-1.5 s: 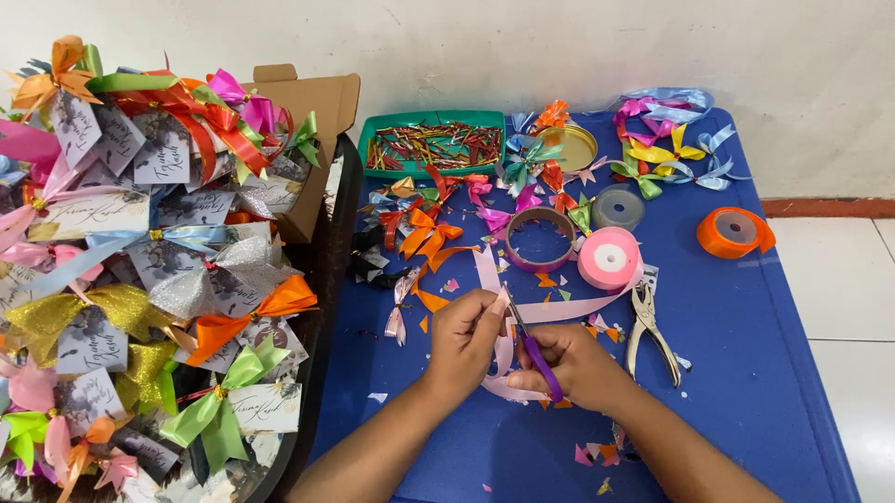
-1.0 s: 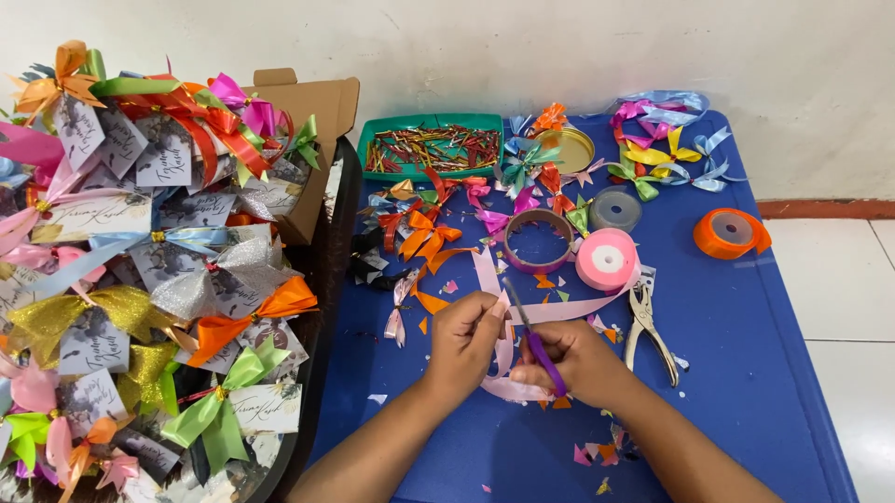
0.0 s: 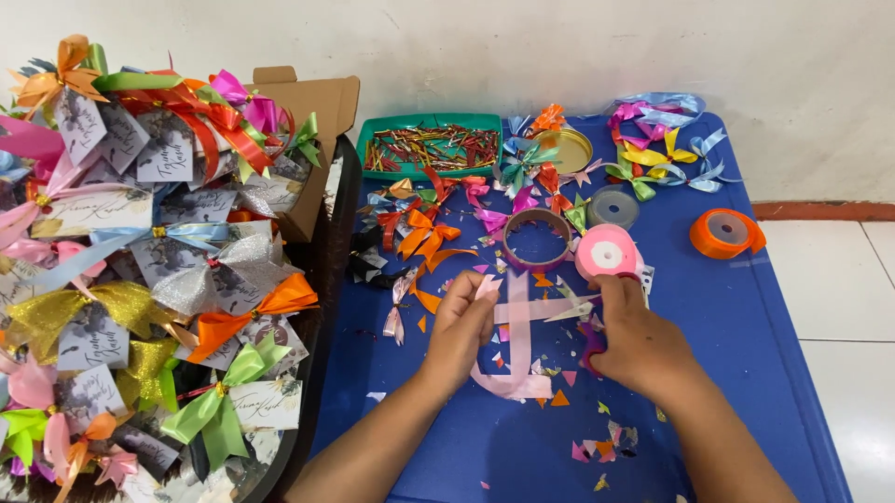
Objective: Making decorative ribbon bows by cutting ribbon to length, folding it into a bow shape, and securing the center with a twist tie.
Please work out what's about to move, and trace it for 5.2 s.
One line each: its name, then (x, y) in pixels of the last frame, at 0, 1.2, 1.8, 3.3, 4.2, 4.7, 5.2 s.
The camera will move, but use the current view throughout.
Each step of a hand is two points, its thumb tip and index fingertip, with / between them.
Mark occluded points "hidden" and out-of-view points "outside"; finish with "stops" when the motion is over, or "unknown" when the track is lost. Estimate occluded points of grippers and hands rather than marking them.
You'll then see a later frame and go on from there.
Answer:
purple-handled scissors: (590, 316) (599, 352) stops
cut pink ribbon piece: (484, 305) (552, 287) (536, 327) (535, 293) (543, 301) (545, 318) (536, 330)
left hand: (492, 293)/(500, 294) (493, 295)/(491, 308) (512, 314)/(514, 322) (518, 305)/(519, 292) (527, 314)/(530, 318) (534, 327)/(537, 328) (536, 329)/(539, 320)
right hand: (600, 357)/(597, 288) (653, 254)/(656, 253) (577, 302)/(555, 274) (525, 322)/(523, 311) (555, 298)/(548, 289) (565, 299)/(559, 303) (541, 328)/(538, 310)

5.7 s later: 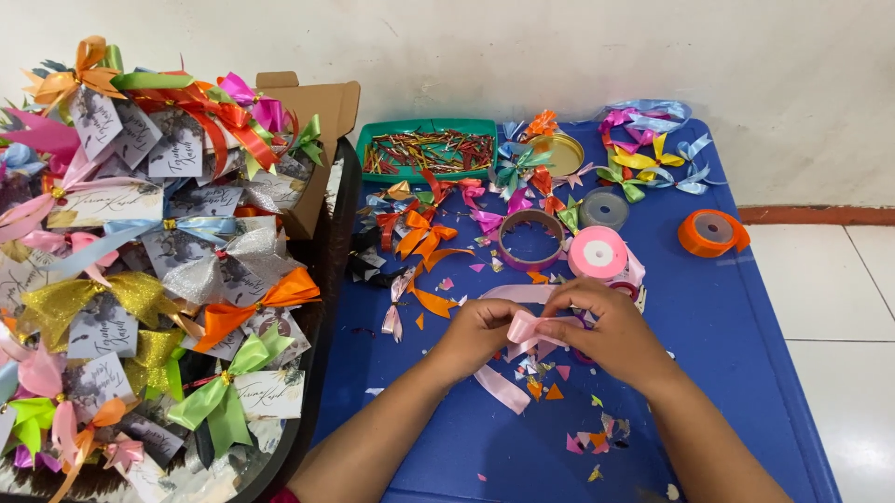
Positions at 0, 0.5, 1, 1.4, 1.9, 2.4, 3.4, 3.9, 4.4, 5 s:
cut pink ribbon piece: (531, 330) (538, 332) (537, 329) (538, 325) (533, 317) (516, 294) (510, 322) (517, 323) (520, 321) (526, 285)
red twist tie: hidden hidden hidden hidden hidden hidden (442, 125) (449, 107) (447, 105) (488, 197)
left hand: (531, 326)/(541, 322) (540, 328)/(545, 319) (535, 320)/(534, 314) (527, 315)/(526, 307) (521, 317)/(523, 307) (510, 290)/(513, 293) (520, 323)/(526, 326) (527, 319)/(528, 322) (523, 317)/(529, 319) (518, 284)/(516, 287)
right hand: (540, 326)/(539, 315) (544, 330)/(539, 327) (548, 320)/(534, 320) (551, 306)/(539, 296) (555, 309)/(550, 288) (510, 265)/(503, 255) (452, 137)/(443, 123) (453, 133)/(450, 105) (443, 108)/(444, 111) (523, 294)/(532, 289)

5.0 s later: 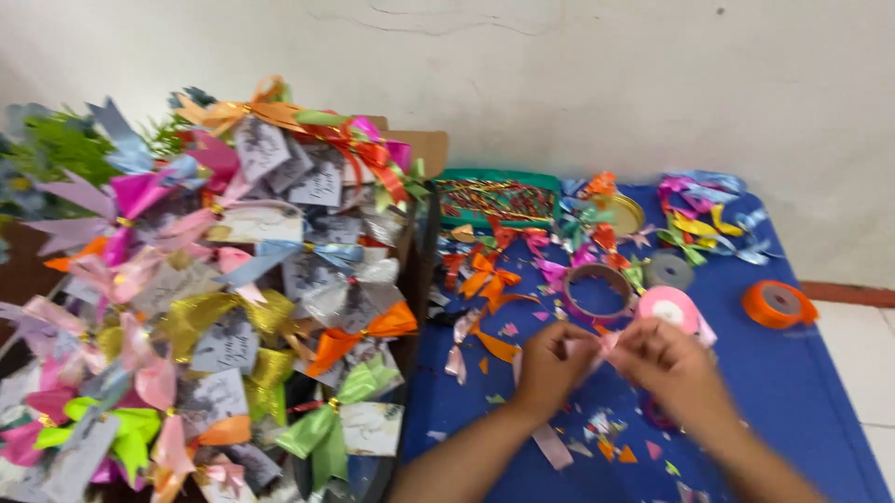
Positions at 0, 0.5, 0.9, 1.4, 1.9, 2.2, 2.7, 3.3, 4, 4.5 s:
cut pink ribbon piece: (608, 344) (614, 356) (616, 356) (605, 356) (617, 368) (620, 379) (621, 380) (636, 409) (656, 421) (652, 414)
red twist tie: (561, 254) (609, 356) (604, 363) (599, 356) (607, 367) (610, 375) (611, 375) (630, 406) (643, 415) (639, 403)
left hand: (598, 341)/(595, 344) (610, 365)/(613, 339) (609, 365)/(616, 354) (598, 352)/(600, 343) (606, 366)/(609, 356) (613, 377)/(613, 362) (610, 375)/(612, 363) (631, 399)/(636, 388) (644, 415)/(662, 411) (638, 407)/(655, 406)
right hand: (608, 353)/(616, 349) (613, 373)/(617, 371) (613, 373)/(617, 367) (606, 381)/(612, 373) (612, 380)/(616, 359) (614, 393)/(616, 383) (620, 387)/(614, 382) (636, 381)/(631, 381) (642, 399)/(636, 413) (638, 389)/(633, 401)

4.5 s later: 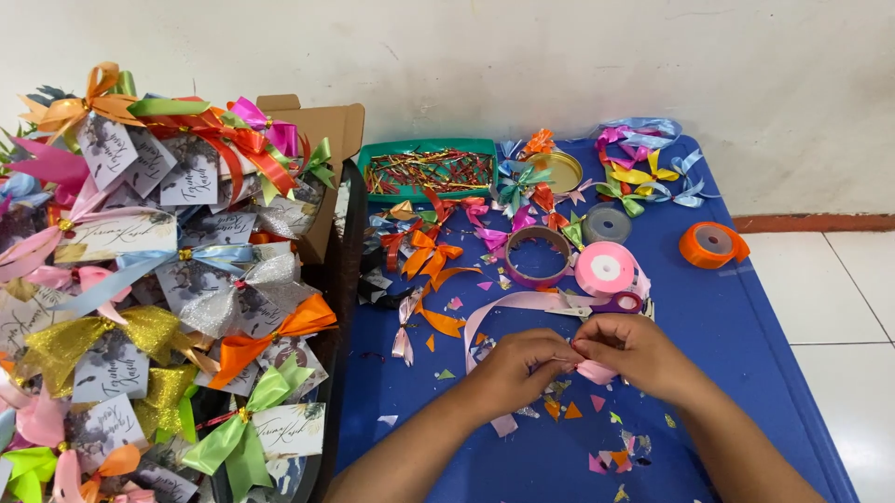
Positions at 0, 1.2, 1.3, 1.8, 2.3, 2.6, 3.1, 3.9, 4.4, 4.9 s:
cut pink ribbon piece: (587, 366) (573, 358) (572, 359) (569, 356) (563, 349) (563, 350) (550, 345) (550, 349) (544, 352) (545, 310)
red twist tie: (575, 358) hidden hidden hidden hidden hidden hidden hidden hidden (545, 324)
left hand: (570, 363)/(585, 360) (560, 352)/(569, 351) (560, 352)/(568, 349) (559, 354)/(569, 351) (558, 354)/(564, 346) (562, 352)/(568, 342) (556, 351)/(560, 342) (557, 351)/(564, 345) (557, 348)/(563, 347) (538, 320)/(543, 309)
right hand: (577, 343)/(573, 355) (575, 327)/(565, 329) (574, 326)/(566, 329) (572, 323)/(565, 328) (574, 322)/(565, 325) (573, 326)/(567, 326) (562, 330)/(557, 331) (562, 331)/(557, 335) (562, 342)/(549, 344) (556, 340)/(551, 331)

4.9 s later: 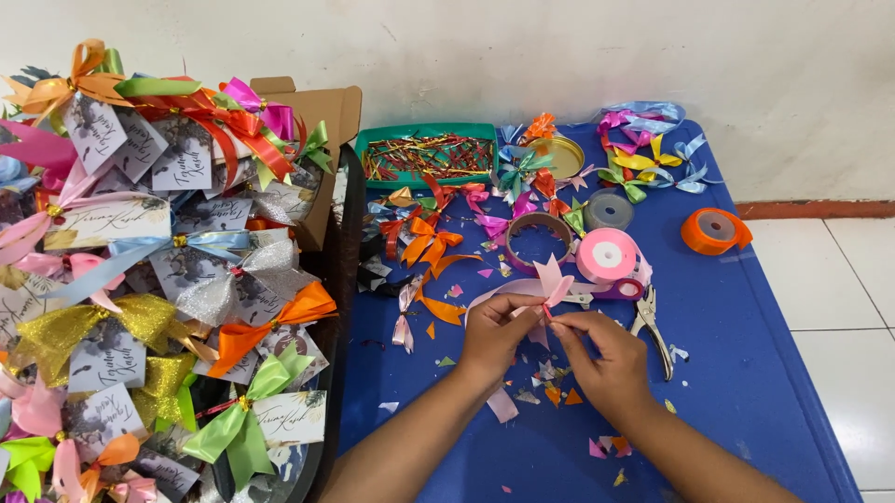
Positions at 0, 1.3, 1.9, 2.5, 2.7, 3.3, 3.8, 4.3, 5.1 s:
cut pink ribbon piece: (547, 298) (551, 306) (550, 307) (557, 310) (557, 311) (550, 306) (552, 314) (552, 314) (559, 320)
left hand: (540, 308)/(545, 297) (548, 308)/(549, 298) (539, 312)/(543, 300) (551, 319)/(551, 316) stops
right hand: (558, 328)/(553, 319) (556, 320)/(552, 309) (554, 320)/(553, 313) (563, 321)/(560, 299) (567, 319)/(562, 296) (577, 313)/(597, 271) (559, 322)/(557, 306) (561, 320)/(557, 310) (608, 282)/(560, 322)

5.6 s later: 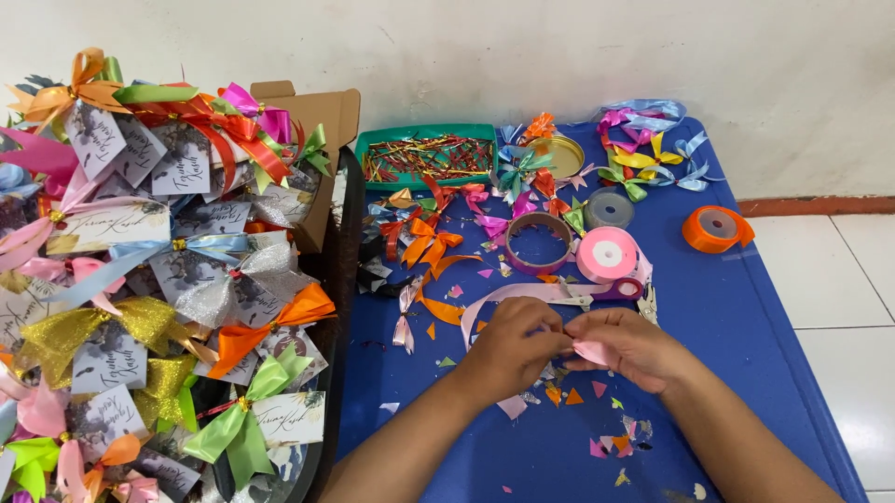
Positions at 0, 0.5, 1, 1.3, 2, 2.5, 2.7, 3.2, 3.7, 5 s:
cut pink ribbon piece: (580, 347) (569, 334) (563, 333) (565, 337) (550, 331) (549, 323) (547, 320) (543, 327) (552, 318) (554, 310)
left hand: (561, 342)/(568, 348) (560, 332)/(565, 335) (561, 332)/(563, 328) (565, 339)/(568, 335) (564, 334)/(560, 329) (556, 324)/(551, 314) (556, 319)/(552, 305) (558, 323)/(557, 314) (548, 317)/(546, 309) (546, 317)/(546, 309)
right hand: (570, 324)/(563, 336) (571, 325)/(565, 323) (572, 322)/(567, 322) (574, 323)/(566, 321) (567, 320)/(565, 318) (570, 318)/(565, 317) (568, 317)/(562, 315) (561, 321)/(561, 323) (552, 326)/(544, 321) (559, 324)/(552, 322)

